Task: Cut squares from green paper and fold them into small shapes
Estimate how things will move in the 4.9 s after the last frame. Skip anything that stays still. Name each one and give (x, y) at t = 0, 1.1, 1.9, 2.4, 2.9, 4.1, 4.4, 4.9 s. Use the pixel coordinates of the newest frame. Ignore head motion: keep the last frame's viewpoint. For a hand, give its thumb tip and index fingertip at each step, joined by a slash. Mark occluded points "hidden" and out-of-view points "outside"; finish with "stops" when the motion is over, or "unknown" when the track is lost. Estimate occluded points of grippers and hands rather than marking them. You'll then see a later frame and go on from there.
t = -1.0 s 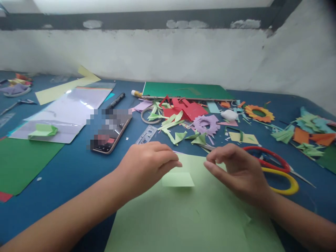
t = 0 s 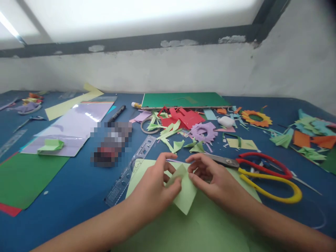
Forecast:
small light green paper square: (183, 189) (191, 196) (187, 194) stops
left hand: (177, 179)/(179, 163) (185, 182)/(176, 187) (183, 190)/(182, 191) (183, 192)/(181, 191) stops
right hand: (190, 173)/(186, 164) (196, 177)/(189, 181) (200, 194)/(188, 187) (196, 191)/(189, 189) (195, 188)/(186, 186) (194, 190)/(187, 190) stops

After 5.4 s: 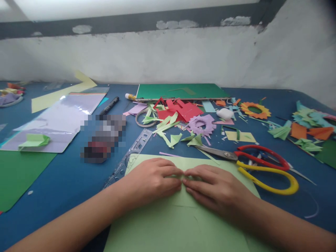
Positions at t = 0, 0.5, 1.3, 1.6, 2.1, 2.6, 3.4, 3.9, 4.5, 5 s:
small light green paper square: (183, 191) (184, 191) (186, 193) (189, 192) (186, 191) (184, 186) (188, 187) (189, 186) (190, 188) (190, 190)
left hand: (183, 187)/(179, 187) (183, 185)/(182, 185) (180, 193)/(182, 190) (182, 199)/(186, 185) (188, 218)/(183, 189) (179, 207)/(173, 186) (181, 190)/(188, 184) (185, 192)/(188, 186) (188, 191)/(188, 187) (187, 195)/(190, 188)
right hand: (192, 187)/(184, 185) (193, 187)/(182, 185) (196, 193)/(184, 184) (205, 206)/(192, 197) (190, 180)/(179, 171) (191, 195)/(178, 173) (202, 184)/(188, 182) (201, 184)/(187, 181) (199, 184)/(189, 184) (195, 185)/(184, 182)

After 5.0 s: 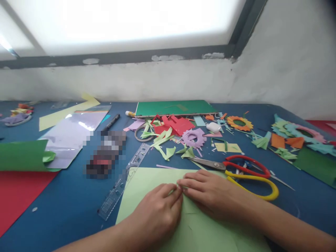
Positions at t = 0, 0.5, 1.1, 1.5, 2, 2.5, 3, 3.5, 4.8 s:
left hand: (182, 205)/(185, 198) (180, 217)/(188, 203) (183, 217)/(178, 206) (179, 201)/(178, 205) (180, 198)/(178, 200) (177, 197)/(178, 200) (180, 216)/(185, 202) (176, 225)/(184, 206) (179, 204)/(180, 202)
right hand: (189, 195)/(180, 193) (191, 197)/(183, 196) (197, 225)/(182, 194) (192, 206)/(192, 211) (189, 194)/(196, 203) (187, 194)/(199, 201) (197, 200)/(187, 200) (199, 204)/(184, 203) (193, 203)/(191, 204)

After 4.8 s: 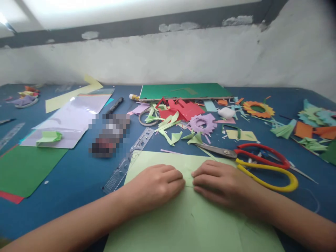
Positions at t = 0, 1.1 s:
left hand: (182, 188)/(184, 186) (183, 179)/(183, 182)
right hand: (198, 188)/(195, 189) (196, 177)/(197, 183)

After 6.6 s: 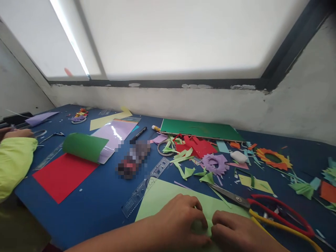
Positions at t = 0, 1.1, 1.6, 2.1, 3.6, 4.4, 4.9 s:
small light green paper square: (207, 230) (205, 228) (204, 227) (203, 223) (205, 212) (204, 223) (203, 223)
left hand: (211, 244)/(207, 229) (205, 243)/(206, 228) (204, 240)/(203, 224) (202, 235)/(202, 213) (193, 204)/(199, 208) (193, 215)/(195, 221) (192, 220)/(197, 220)

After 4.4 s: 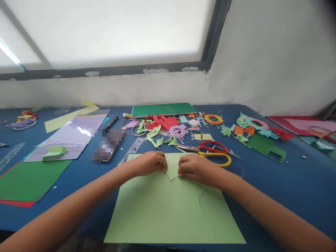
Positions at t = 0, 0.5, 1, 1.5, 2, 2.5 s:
left hand: (164, 169)/(167, 172) (164, 172)/(167, 171) (163, 172)/(168, 169) (163, 167)/(168, 168) (160, 172)/(165, 172) (162, 178)/(165, 174)
right hand: (179, 174)/(179, 177) (179, 172)/(179, 172) (178, 173)/(176, 170) (177, 168)/(174, 171) stops

